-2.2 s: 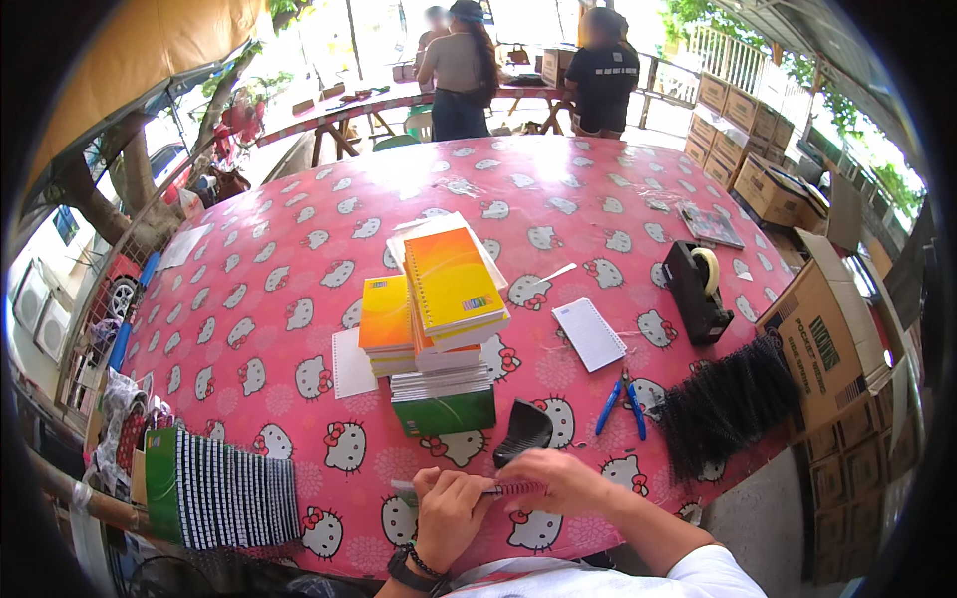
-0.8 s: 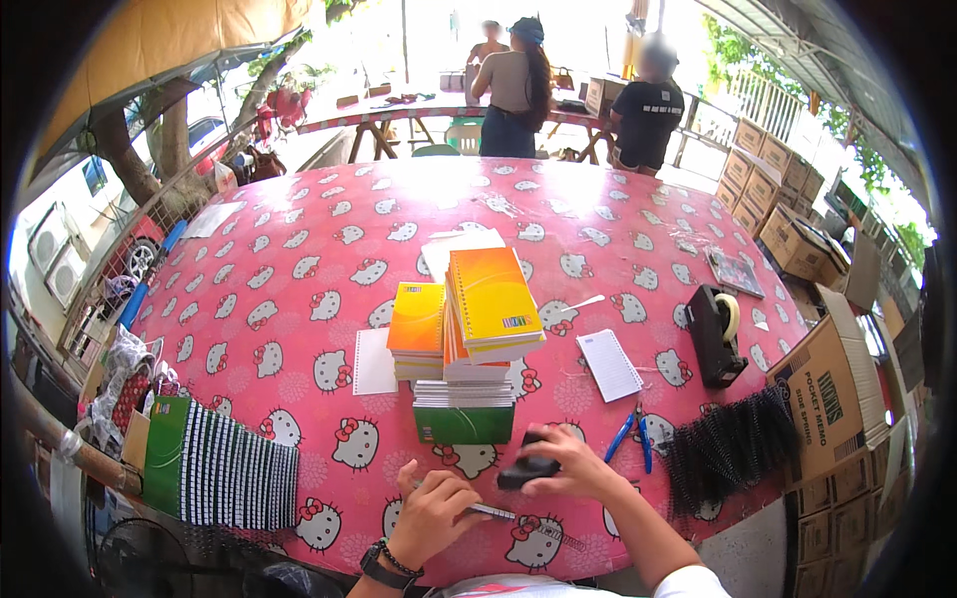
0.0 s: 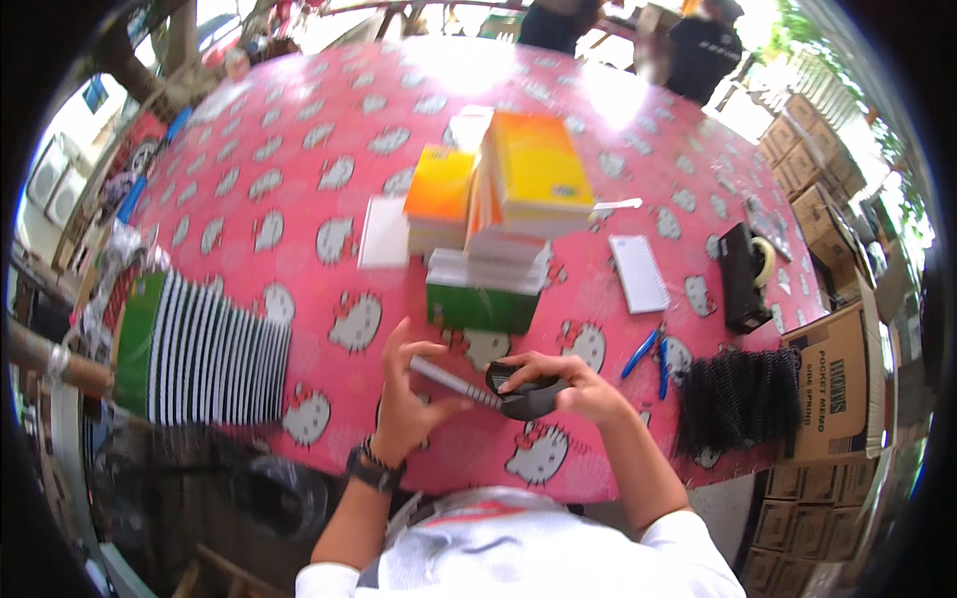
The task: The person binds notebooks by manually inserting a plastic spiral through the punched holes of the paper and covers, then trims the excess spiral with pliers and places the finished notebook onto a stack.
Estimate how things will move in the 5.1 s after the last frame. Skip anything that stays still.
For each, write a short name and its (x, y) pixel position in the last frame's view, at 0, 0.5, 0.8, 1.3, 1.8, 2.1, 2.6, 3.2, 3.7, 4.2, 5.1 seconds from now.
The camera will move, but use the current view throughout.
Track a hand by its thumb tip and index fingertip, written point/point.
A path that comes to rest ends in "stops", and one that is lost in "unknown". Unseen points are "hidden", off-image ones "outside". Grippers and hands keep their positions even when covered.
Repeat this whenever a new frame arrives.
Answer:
green notebook: (453, 383) (457, 388) (469, 376) (490, 388) (489, 401) (484, 403) (482, 417) (476, 422) (105, 345) (137, 348) (132, 339)
green notebook: (481, 308) (481, 308) (481, 308) (481, 308) (481, 308) (481, 308) (481, 308) (481, 308) (481, 308) (481, 308) (476, 330)
black curved ribbed tool: (528, 390) (486, 399) (483, 375) (484, 365) (484, 365) (484, 365) (484, 365) (484, 365) (466, 395) (549, 393) (562, 381)
black plastic spiral coil: (523, 414) (530, 415) (525, 397) (507, 388) (505, 384) (512, 392) (489, 400) (465, 412) hidden hidden hidden
left hand: (471, 397)/(425, 340) (471, 402)/(445, 375) (471, 388)/(451, 368) (486, 398)/(468, 376) (483, 390)/(468, 381) (480, 398)/(468, 387) (488, 408)/(472, 398) (455, 427)/(441, 384) (84, 384)/(75, 360) (103, 388)/(111, 369) (406, 361)/(343, 314)
right hand: (531, 411)/(508, 385) (521, 405)/(486, 387) (502, 380)/(486, 358) (493, 403)/(490, 351) (498, 393)/(492, 363) (488, 402)/(490, 374) (483, 406)/(490, 388) (488, 406)/(481, 387) (479, 416)/(467, 364) (565, 414)/(562, 386) (527, 343)/(541, 330)

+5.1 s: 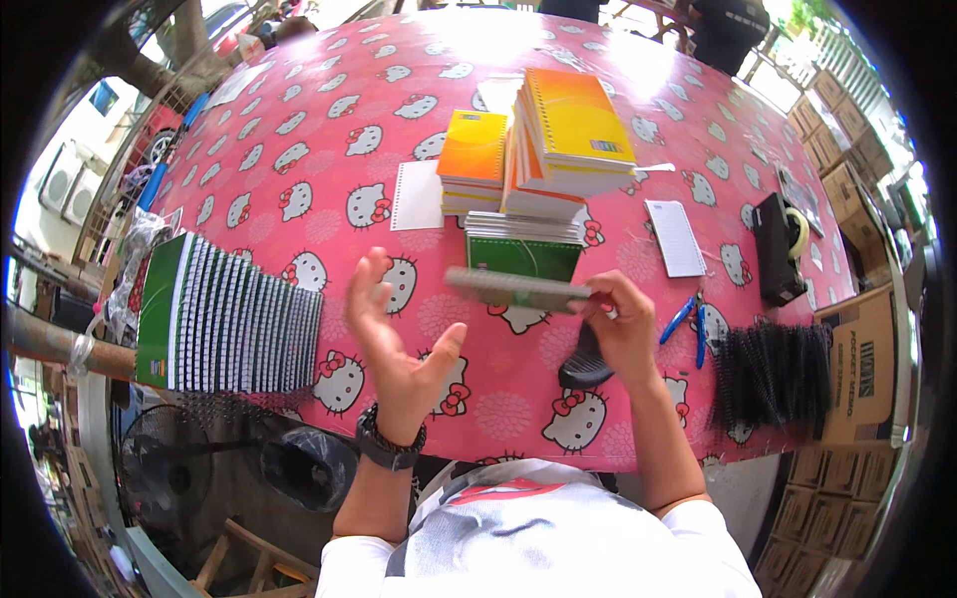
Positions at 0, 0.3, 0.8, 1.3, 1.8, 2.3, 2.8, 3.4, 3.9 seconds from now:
green notebook: (517, 290) (483, 350) (482, 350) (487, 346) (491, 345) (490, 348) (496, 360) (491, 368) (489, 365)
black curved ribbed tool: (585, 360) (585, 360) (585, 360) (585, 360) (585, 360) (585, 360) (588, 358) (567, 386) (557, 374)
black plastic spiral coil: hidden hidden hidden (716, 373) (601, 364) (578, 362) (578, 395) (570, 409) (571, 406)
left hand: (447, 319)/(383, 271) (455, 364)/(445, 329) (503, 355)/(514, 346) (507, 352)/(515, 340) (518, 358)/(528, 341) (525, 368)/(532, 345) (545, 390)/(546, 368) (507, 390)/(508, 368) (509, 386)/(507, 354)
right hand: (569, 304)/(583, 291) (533, 362)/(538, 343) (703, 330)/(707, 322) (722, 351)/(728, 345) (597, 368)/(592, 345) (570, 360)/(561, 319) (585, 394)/(579, 332) (578, 411)/(542, 382) (568, 392)/(536, 375)

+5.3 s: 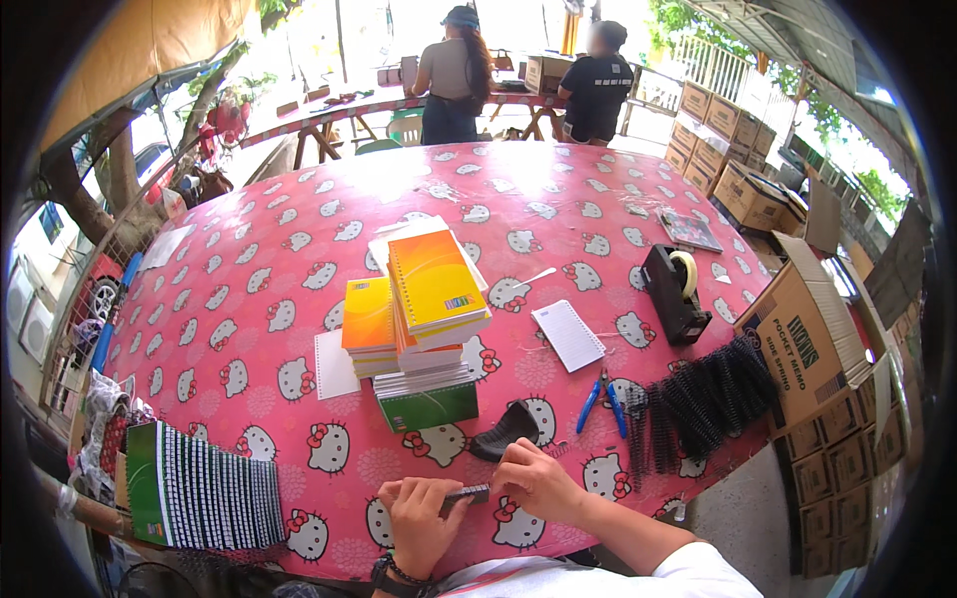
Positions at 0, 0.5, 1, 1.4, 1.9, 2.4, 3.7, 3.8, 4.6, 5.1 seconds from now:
green notebook: (441, 495) (438, 503) (438, 508) (441, 514) (440, 514) (443, 519) (420, 483) stops
black curved ribbed tool: (505, 432) (505, 432) (504, 437) (493, 478) (488, 490) (504, 450) (490, 448) stops
blue-handled pliers: (603, 399) (603, 399) (603, 399) (603, 399) (603, 399) (603, 399) (591, 416) (586, 423) (481, 486) (495, 478)
black plastic spiral coil: (501, 489) (504, 502) (507, 509) (512, 519) (521, 516) (518, 525) (474, 458) (474, 457) (471, 448) (472, 448)
left hand: (467, 498)/(456, 488) (469, 508)/(462, 497) (473, 513)/(463, 505) (463, 523)/(452, 512) (456, 522)/(448, 514) (472, 526)/(463, 515) (452, 481)/(443, 463) stops
right hand: (502, 482)/(496, 479) (502, 486)/(488, 457) (499, 468)/(503, 421) (495, 497)/(478, 468) (496, 515)/(471, 492) (500, 479)/(499, 434) (597, 411)/(574, 404) (597, 415)/(568, 409) (502, 505)/(493, 468) (507, 490)/(509, 458)

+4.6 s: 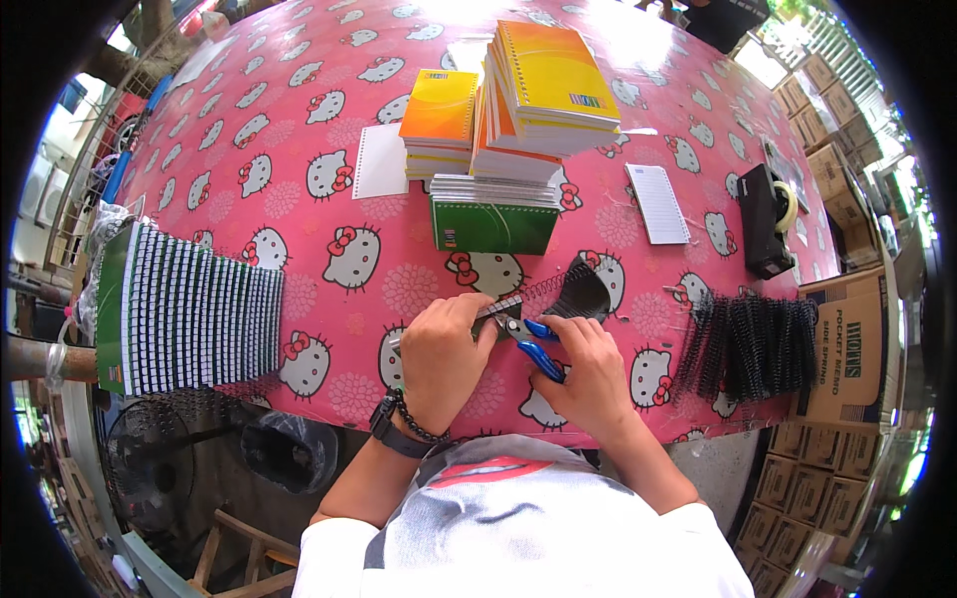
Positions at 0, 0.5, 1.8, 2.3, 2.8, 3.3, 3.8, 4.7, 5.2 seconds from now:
green notebook: (456, 324) (463, 323) (468, 374) (447, 359) (461, 356) (468, 352) (492, 356) (505, 356) (485, 360)
black curved ribbed tool: (579, 293) (579, 293) (546, 385) (509, 373) (496, 361) (486, 338) (503, 311) stops
blue-handled pliers: (531, 342) (551, 337) (667, 305) stops
black plastic spiral coil: (531, 292) (533, 292) (518, 393) (507, 382) (534, 381) (527, 369) (501, 349) (534, 352) (487, 348)
left hand: (489, 322)/(485, 303) (495, 324)/(488, 309) (478, 382)/(475, 364) (474, 376)/(412, 319) (469, 370)/(439, 345) (474, 359)/(445, 337) (491, 363)/(465, 338) (503, 359)/(487, 347) (492, 360)/(474, 338)
right hand: (542, 371)/(547, 324) (554, 355)/(569, 316) (544, 412)/(516, 361) (531, 404)/(498, 352) (529, 383)/(488, 344) (500, 361)/(479, 325) (504, 367)/(497, 301) (496, 364)/(513, 332) (491, 359)/(487, 337)

